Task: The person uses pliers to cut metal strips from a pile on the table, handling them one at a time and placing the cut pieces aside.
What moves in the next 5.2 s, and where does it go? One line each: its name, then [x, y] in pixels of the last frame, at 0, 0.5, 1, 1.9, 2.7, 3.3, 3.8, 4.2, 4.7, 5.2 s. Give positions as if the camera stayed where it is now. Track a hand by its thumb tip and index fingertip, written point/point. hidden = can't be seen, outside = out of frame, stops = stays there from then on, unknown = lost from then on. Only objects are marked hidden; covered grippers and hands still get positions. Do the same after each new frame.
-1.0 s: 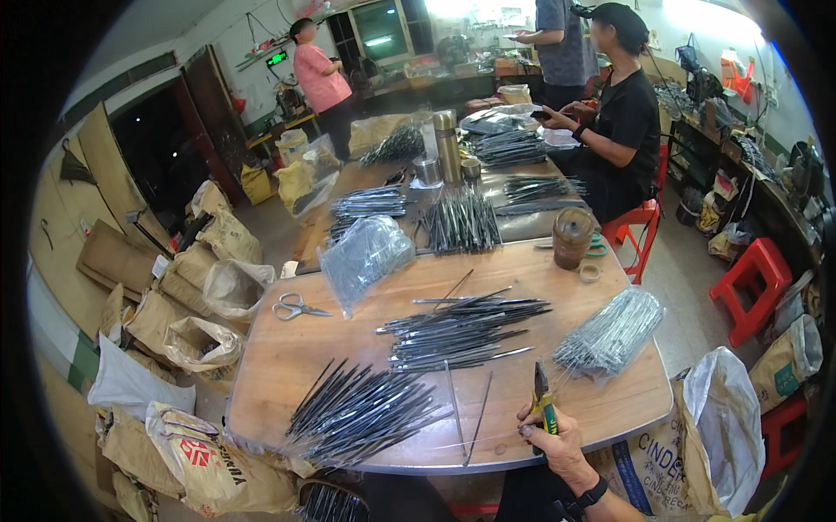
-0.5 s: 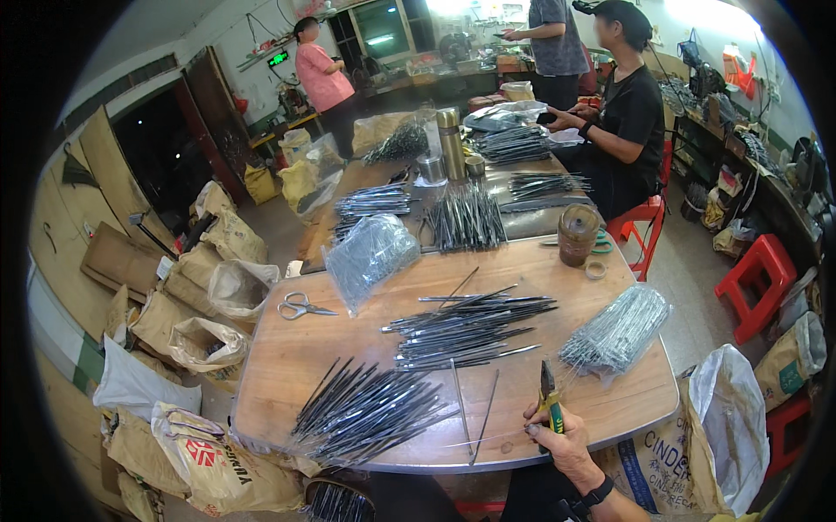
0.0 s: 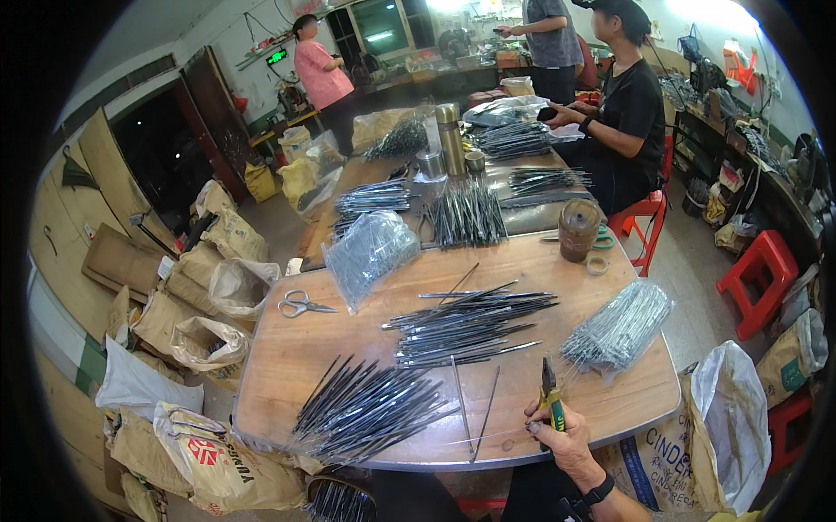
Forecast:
yellow-green handled pliers: [551, 393] [552, 392] [551, 394] [552, 394] [553, 394] [553, 393] [583, 426] [629, 432] [607, 442] [612, 429]
hinged metal strip: [461, 406] [461, 406] [461, 406] [461, 406] [461, 406] [461, 406] [461, 406] [461, 406] [467, 413] [418, 441]
thin silver wire: [489, 436] [488, 435] [489, 436] [491, 436] [489, 436] [491, 436] [517, 454] [538, 467] [524, 476] [525, 478]
left hand: outside outside outside outside outside/[512, 521] outside [481, 516]/[484, 502] [447, 456]/[448, 450] [452, 454]/[452, 446] [413, 465]/[415, 462]
right hand: [531, 427]/[532, 424] [531, 428]/[532, 425] [533, 429]/[533, 425] [530, 430]/[532, 427] [531, 428]/[533, 423] [532, 428]/[532, 424] [553, 457]/[556, 451] [603, 463]/[604, 461] [584, 469]/[586, 466] [585, 465]/[589, 461]

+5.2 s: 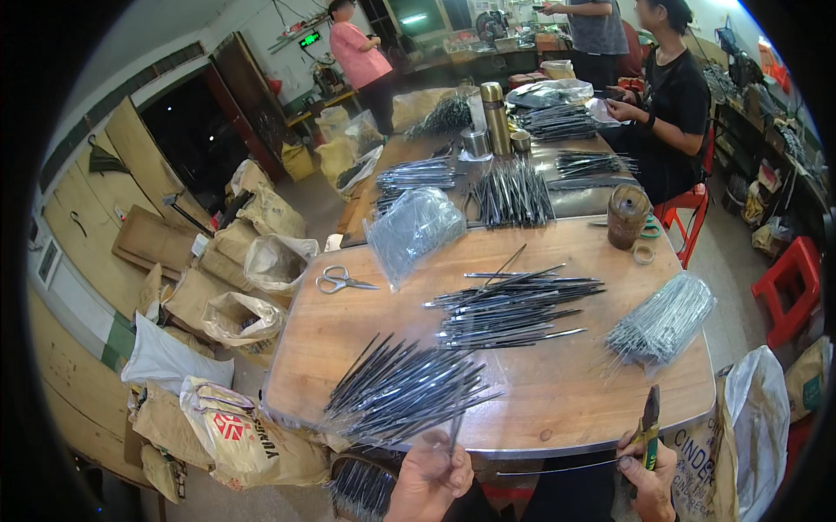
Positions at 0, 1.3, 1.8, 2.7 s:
yellow-green handled pliers: [649, 425] [589, 433] [559, 465] [562, 475]
hinged metal strip: [457, 425] [528, 462] [532, 469] [547, 474]
thin silver wire: [559, 470] [561, 473] [551, 493] [554, 495]
left hand: [450, 450]/[452, 448] [524, 512]/[526, 509] [523, 521]/outside [543, 499]/[554, 498]
right hand: [620, 461]/[623, 457] [596, 459]/[587, 436] [579, 485]/[580, 470] [574, 493]/[578, 479]

